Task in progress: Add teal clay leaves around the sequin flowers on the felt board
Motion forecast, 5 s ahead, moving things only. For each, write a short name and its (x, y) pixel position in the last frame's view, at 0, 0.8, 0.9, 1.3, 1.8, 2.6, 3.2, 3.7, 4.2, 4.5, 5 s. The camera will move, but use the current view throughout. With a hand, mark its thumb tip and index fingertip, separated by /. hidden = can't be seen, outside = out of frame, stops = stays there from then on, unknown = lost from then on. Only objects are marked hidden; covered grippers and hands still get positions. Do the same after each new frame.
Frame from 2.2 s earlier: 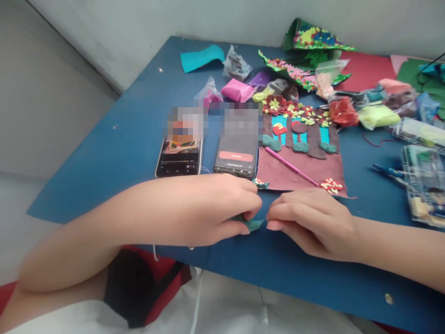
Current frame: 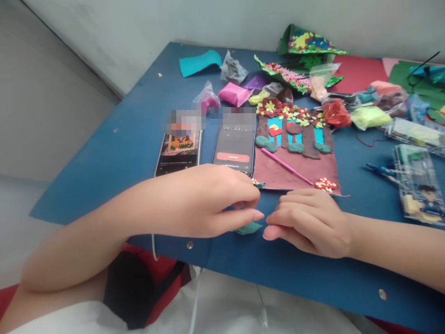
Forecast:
left hand: (258, 217)/(238, 223) (269, 196)/(243, 217) (268, 194)/(252, 217) (268, 205)/(277, 212) (272, 202)/(272, 211) (269, 201)/(269, 209) (269, 173)/(263, 197) (271, 203)/(264, 212) (268, 200)/(265, 209) (270, 201)/(261, 215) (269, 211)/(268, 226)
right hand: (268, 235)/(273, 231) (281, 215)/(273, 216) (276, 216)/(272, 211) (283, 217)/(276, 204) (286, 211)/(278, 204) (280, 204)/(275, 202) (279, 207)/(274, 207) (281, 209)/(273, 203) (278, 206)/(274, 204) (280, 198)/(278, 197) (278, 198)/(278, 198)

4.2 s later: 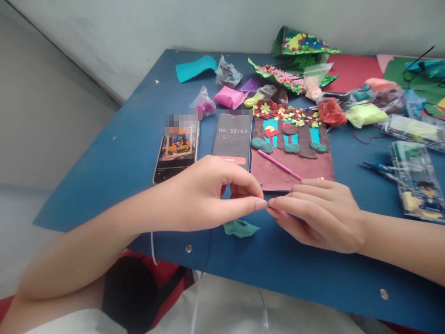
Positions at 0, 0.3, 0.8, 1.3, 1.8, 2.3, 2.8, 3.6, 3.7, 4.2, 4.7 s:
small teal clay piece: (268, 204) (269, 199) (269, 198) (261, 192) (256, 190) (255, 190) (256, 191) (255, 190) (255, 190) (254, 192) (253, 188)
left hand: (262, 202)/(260, 212) (263, 203)/(256, 218) (263, 213)/(264, 228) (232, 196)/(232, 205) (201, 225)/(242, 201) (198, 225)/(242, 193) (208, 214)/(239, 195) (213, 212)/(242, 198) (213, 212)/(242, 197) (214, 213)/(243, 199) (211, 209)/(242, 195)
right hand: (272, 208)/(269, 206) (274, 200)/(272, 199) (272, 200)/(272, 200) (267, 197)/(268, 197) (259, 200)/(258, 194) (258, 198)/(256, 192) (261, 201)/(260, 196) (261, 201)/(259, 196) (261, 201)/(260, 196) (261, 201)/(258, 195) (261, 197)/(258, 190)

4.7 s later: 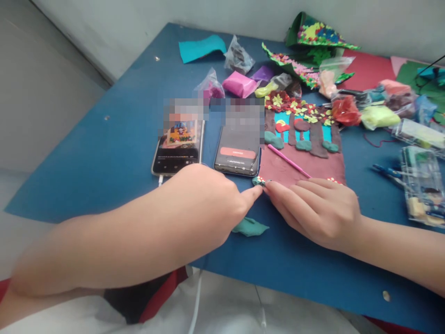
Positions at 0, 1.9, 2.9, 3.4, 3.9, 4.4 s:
large teal clay lump: (250, 227) (258, 225) (278, 206) stops
right hand: (274, 195)/(273, 187) (278, 228)/(279, 225) (282, 197)/(278, 183) (284, 196)/(277, 185) (282, 195)/(275, 184) (304, 214)/(279, 206)

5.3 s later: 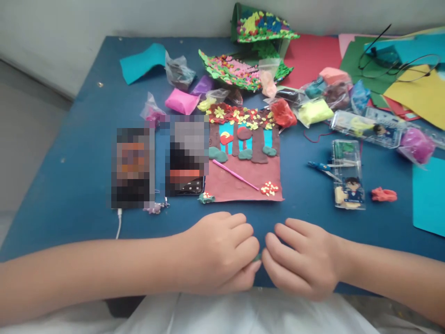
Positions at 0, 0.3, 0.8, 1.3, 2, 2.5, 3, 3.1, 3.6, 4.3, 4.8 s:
large teal clay lump: (257, 258) (257, 242) (252, 248) stops
left hand: (255, 252)/(237, 260) (259, 239)/(250, 233) (255, 260)/(255, 223) (253, 261)/(261, 221) (252, 267)/(261, 222) (254, 277)/(260, 226) (254, 278)/(263, 226) (254, 276)/(263, 225) (253, 269)/(265, 226) stops
right hand: (271, 269)/(265, 259) (283, 247)/(264, 231) (270, 229)/(261, 230) (273, 214)/(262, 212) (279, 183)/(285, 190) (283, 187)/(293, 205) (279, 191)/(289, 198) (289, 183)/(296, 198) (281, 191)/(284, 192) (280, 201)/(303, 209) (280, 202)/(307, 211)

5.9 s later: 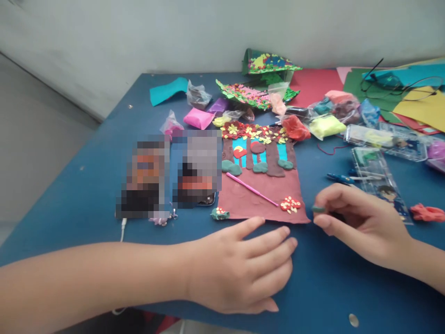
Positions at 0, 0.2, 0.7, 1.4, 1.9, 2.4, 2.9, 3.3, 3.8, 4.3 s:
large teal clay lump: (278, 275) (280, 274) (284, 274) (259, 262) (275, 261) (282, 267) stops
small teal clay piece: (319, 210) (323, 217) (333, 238) (348, 271) hidden hidden hidden (328, 291) hidden hidden
left hand: (284, 311)/(286, 265) (276, 292)/(275, 276) (296, 292)/(292, 284) (280, 272)/(270, 291) (287, 279)/(278, 260) (285, 283)/(276, 264) stops
right hand: (308, 212)/(312, 212) (310, 231)/(319, 240) (321, 306)/(295, 288) (338, 266)/(333, 269) (323, 279)/(296, 263) (311, 267)/(310, 271) (342, 281)/(298, 253) outside/(334, 292) (339, 284)/(300, 262) (318, 282)/(313, 275)

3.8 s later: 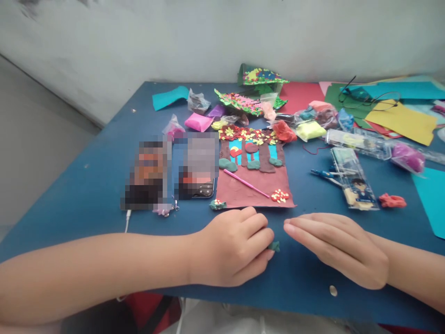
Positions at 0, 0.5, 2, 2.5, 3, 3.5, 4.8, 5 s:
large teal clay lump: (273, 246) (273, 246) (268, 241) (274, 222) (273, 244) (274, 247) (272, 266) (268, 270)
small teal clay piece: hidden hidden (296, 239) (282, 247) hidden hidden hidden hidden
left hand: (274, 249)/(269, 243) (272, 250)/(268, 244) (259, 235)/(263, 253) (268, 237)/(288, 220) (276, 261)/(295, 227) (282, 250)/(267, 257) (311, 317)/(283, 277) (314, 315)/(298, 274)
right hand: (316, 250)/(285, 234) (298, 246)/(296, 245) (303, 236)/(292, 236) (292, 248)/(281, 251) (285, 256)/(280, 239) (289, 250)/(277, 249) (283, 264)/(259, 245) (291, 285)/(251, 257)

